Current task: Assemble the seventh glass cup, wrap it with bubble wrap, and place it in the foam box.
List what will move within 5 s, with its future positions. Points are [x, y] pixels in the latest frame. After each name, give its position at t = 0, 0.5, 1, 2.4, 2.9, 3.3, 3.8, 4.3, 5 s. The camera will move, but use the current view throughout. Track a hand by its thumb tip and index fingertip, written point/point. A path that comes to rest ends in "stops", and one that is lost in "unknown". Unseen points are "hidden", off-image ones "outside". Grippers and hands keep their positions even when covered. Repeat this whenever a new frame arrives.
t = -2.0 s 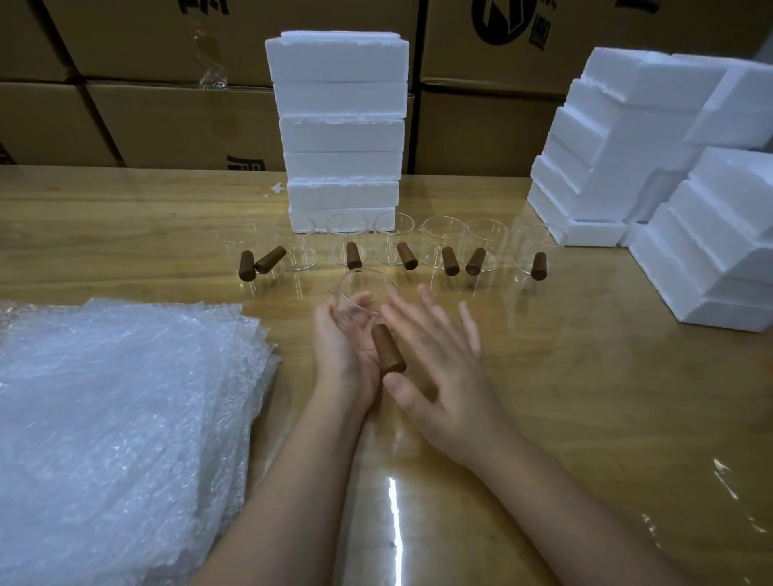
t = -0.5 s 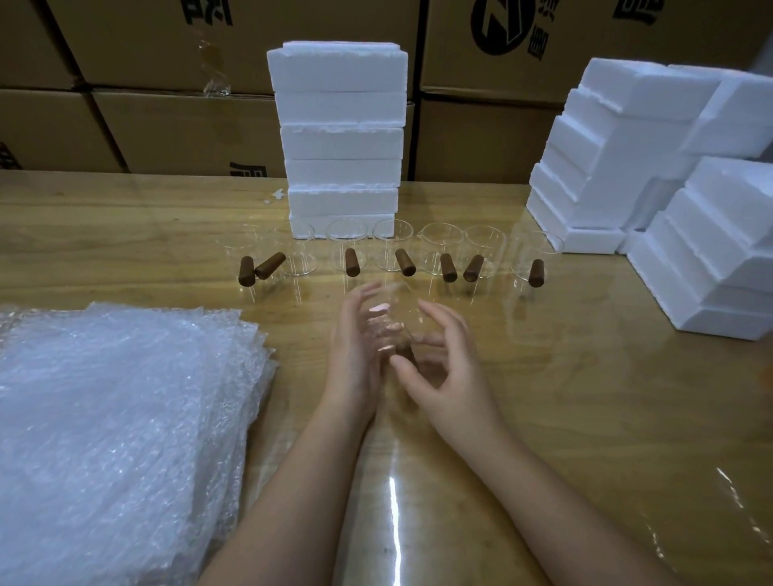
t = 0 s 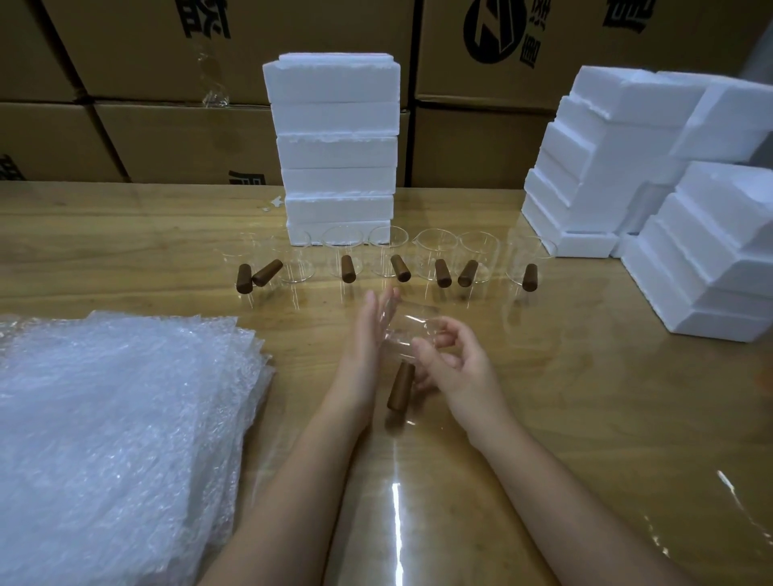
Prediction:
glass cup with wooden handle: [409, 332] [435, 322] [423, 322] [457, 316] [428, 323] [416, 336] [427, 330] [428, 329] [428, 349]
left hand: [377, 286]/[405, 285] [422, 309]/[417, 275] [398, 308]/[409, 291] [453, 330]/[432, 279] [420, 327]/[409, 288] [411, 327]/[404, 291] [417, 318]/[403, 271] [419, 321]/[426, 301] [412, 324]/[429, 307]
right hand: [408, 341]/[430, 320] [438, 319]/[447, 310] [431, 327]/[436, 318] [467, 312]/[454, 315] [432, 327]/[434, 320] [421, 330]/[425, 337] [429, 330]/[438, 321] [435, 334]/[442, 325] [436, 348]/[428, 319]

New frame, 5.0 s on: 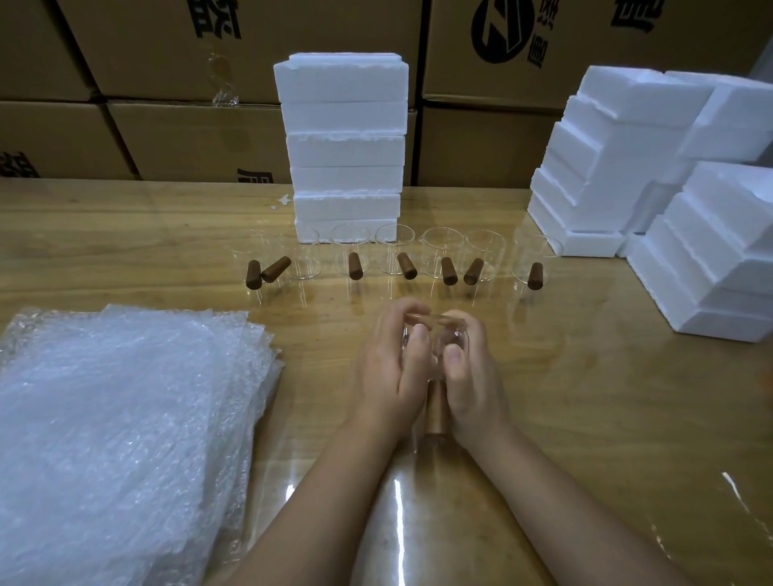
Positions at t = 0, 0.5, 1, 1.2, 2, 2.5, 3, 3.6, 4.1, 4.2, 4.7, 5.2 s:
glass cup with wooden handle: [435, 344] [443, 352] [435, 361] [437, 360] [438, 344] [449, 342] [454, 348] [449, 345] [441, 340] [439, 343] [423, 353] [436, 353]
left hand: [420, 320]/[437, 304] [436, 314]/[452, 341] [418, 314]/[441, 342] [417, 313]/[437, 356] [451, 324]/[423, 336] [478, 340]/[426, 318] [480, 344]/[442, 310] [450, 323]/[438, 307] [409, 300]/[461, 336] [408, 297]/[462, 337] [407, 313]/[458, 385] [410, 317]/[448, 371]
right hand: [443, 343]/[435, 316] [435, 342]/[445, 311] [427, 346]/[428, 318] [441, 336]/[435, 314] [467, 313]/[430, 328] [477, 309]/[424, 319] [466, 317]/[428, 336] [469, 315]/[429, 329] [430, 335]/[461, 314] [427, 335]/[460, 313] [460, 318]/[447, 301] [489, 314]/[471, 326]

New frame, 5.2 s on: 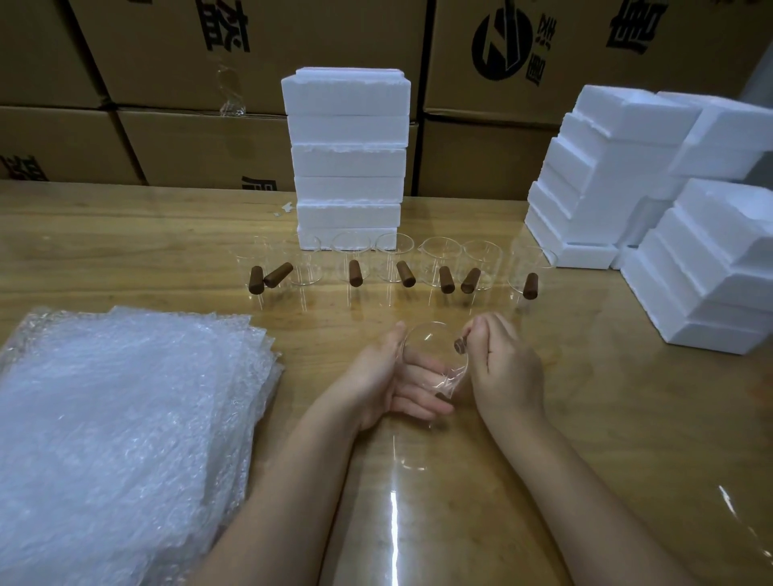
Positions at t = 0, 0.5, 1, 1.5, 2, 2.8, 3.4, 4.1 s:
glass cup with wooden handle: [432, 359] [415, 366] [415, 351] [404, 358] [400, 356] [414, 351] stops
left hand: [408, 323]/[445, 377] [378, 309]/[408, 356] [381, 303]/[409, 328] [391, 308]/[408, 317] [375, 310]/[390, 296] [393, 321]/[413, 309] [356, 285]/[357, 278] [181, 364]/[171, 379]
right hand: [484, 321]/[467, 334] [460, 325]/[471, 367] [464, 322]/[467, 370] [447, 328]/[440, 373] [432, 334]/[424, 344] [444, 338]/[438, 333] [457, 333]/[446, 329] [471, 326]/[455, 331]

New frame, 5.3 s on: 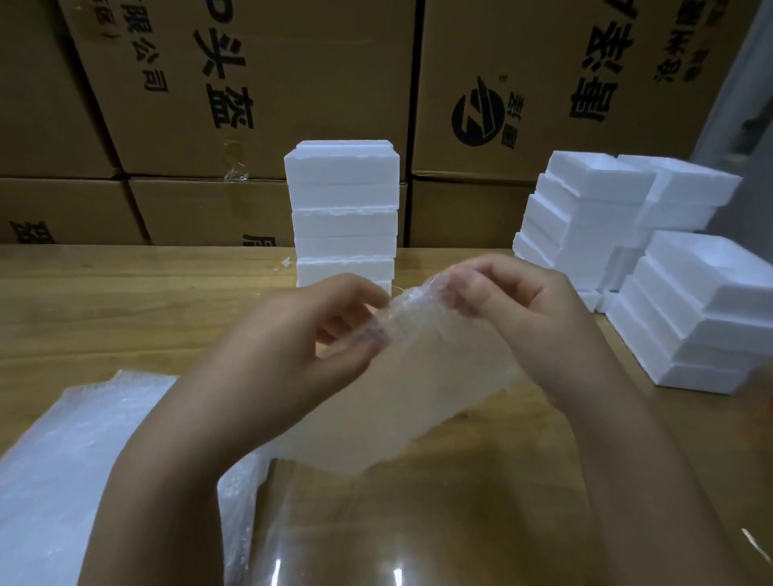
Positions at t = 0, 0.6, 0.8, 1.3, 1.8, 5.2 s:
clear bubble wrap bag: [393, 375] [389, 390] [381, 386] [380, 378] [393, 385] [471, 401]
left hand: [400, 336]/[401, 314] [331, 298]/[351, 293] [328, 296]/[347, 291] [323, 287]/[347, 280] [333, 288]/[329, 253] [461, 314]/[454, 319]
right hand: [451, 275]/[431, 287] [457, 309]/[442, 314] [428, 336]/[457, 351] [434, 293]/[420, 332] [442, 300]/[442, 314] unknown

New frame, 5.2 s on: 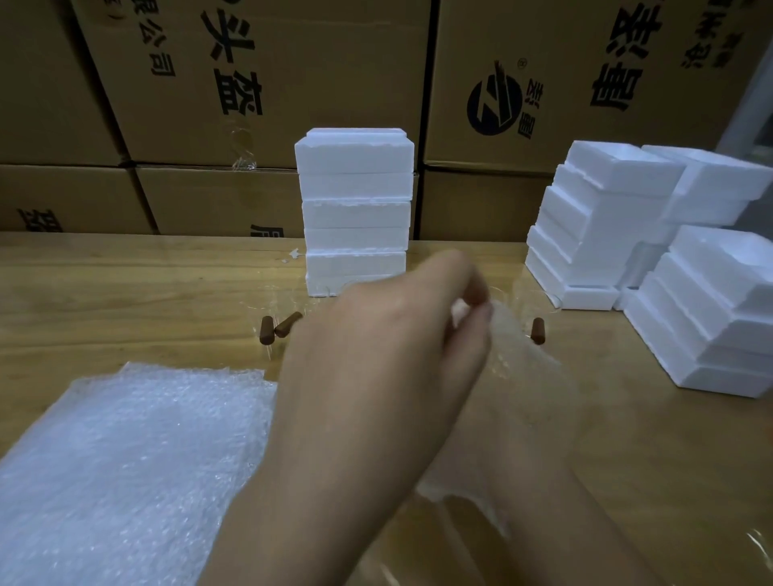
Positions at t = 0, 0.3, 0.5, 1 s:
clear bubble wrap bag: [495, 405] [401, 405] [389, 378] [373, 383]
left hand: [493, 314]/[484, 318] [360, 271]/[356, 280] [331, 263]/[328, 272] [331, 277]/[330, 286]

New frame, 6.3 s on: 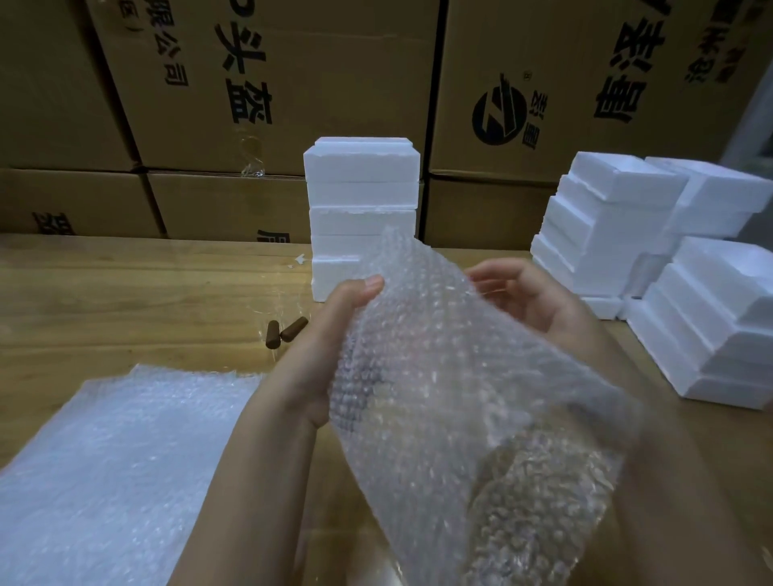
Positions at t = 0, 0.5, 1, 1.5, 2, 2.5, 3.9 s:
glass cup with wooden handle: [405, 362] [416, 366] [443, 362] hidden hidden hidden hidden
clear bubble wrap bag: [471, 417] [428, 415] [452, 399] [441, 379] [403, 338] [403, 347] [446, 358]
left hand: [375, 285]/[398, 301] [406, 316]/[441, 331] [445, 332]/[434, 269] [444, 338]/[450, 279] [362, 327]/[410, 273] [362, 334]/[411, 276] [446, 332]/[458, 278]
right hand: [470, 324]/[462, 284] [407, 323]/[422, 298] [473, 325]/[478, 317] [437, 316]/[460, 310] [408, 357]/[419, 309] [399, 326]/[405, 271] [449, 330]/[449, 283]

